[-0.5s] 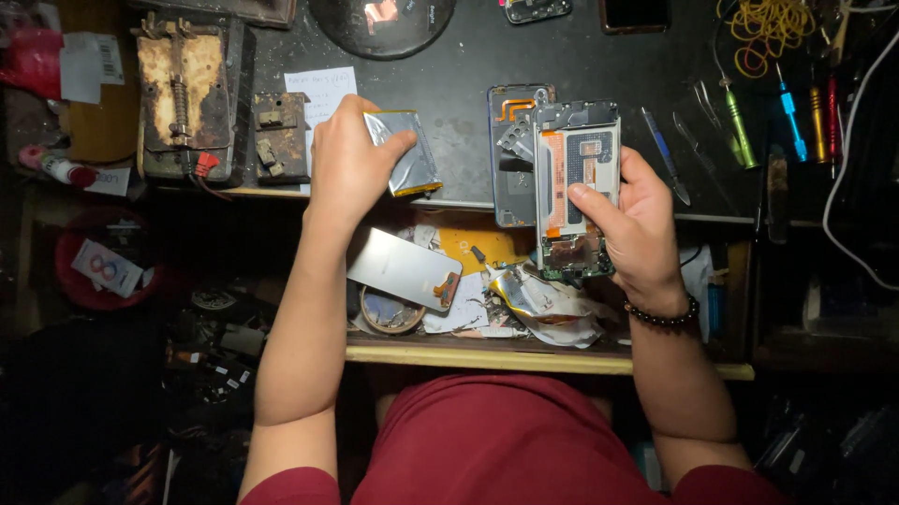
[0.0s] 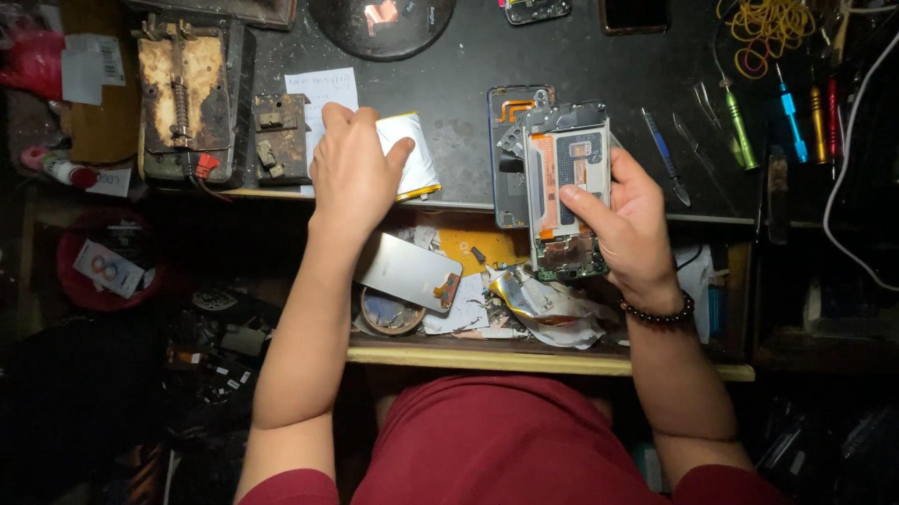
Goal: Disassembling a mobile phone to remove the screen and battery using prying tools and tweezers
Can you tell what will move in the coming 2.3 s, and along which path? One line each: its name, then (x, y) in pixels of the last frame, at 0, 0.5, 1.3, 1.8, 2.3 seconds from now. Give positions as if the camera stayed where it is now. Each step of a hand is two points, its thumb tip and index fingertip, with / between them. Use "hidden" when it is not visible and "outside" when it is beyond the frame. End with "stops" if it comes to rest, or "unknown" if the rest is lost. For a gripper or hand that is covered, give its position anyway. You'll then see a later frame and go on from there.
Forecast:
opened phone body with exposed internals: (567, 189) (548, 207) (521, 257) (518, 221) (526, 134)
left hand: (405, 149)/(373, 126) (407, 146)/(371, 121) (500, 226)/(508, 251) (522, 187)/(551, 202) (483, 128)/(541, 121)
right hand: (564, 186)/(576, 154) (543, 211)/(558, 154) (543, 255)/(528, 222) (535, 194)/(552, 182) (526, 139)/(539, 86)

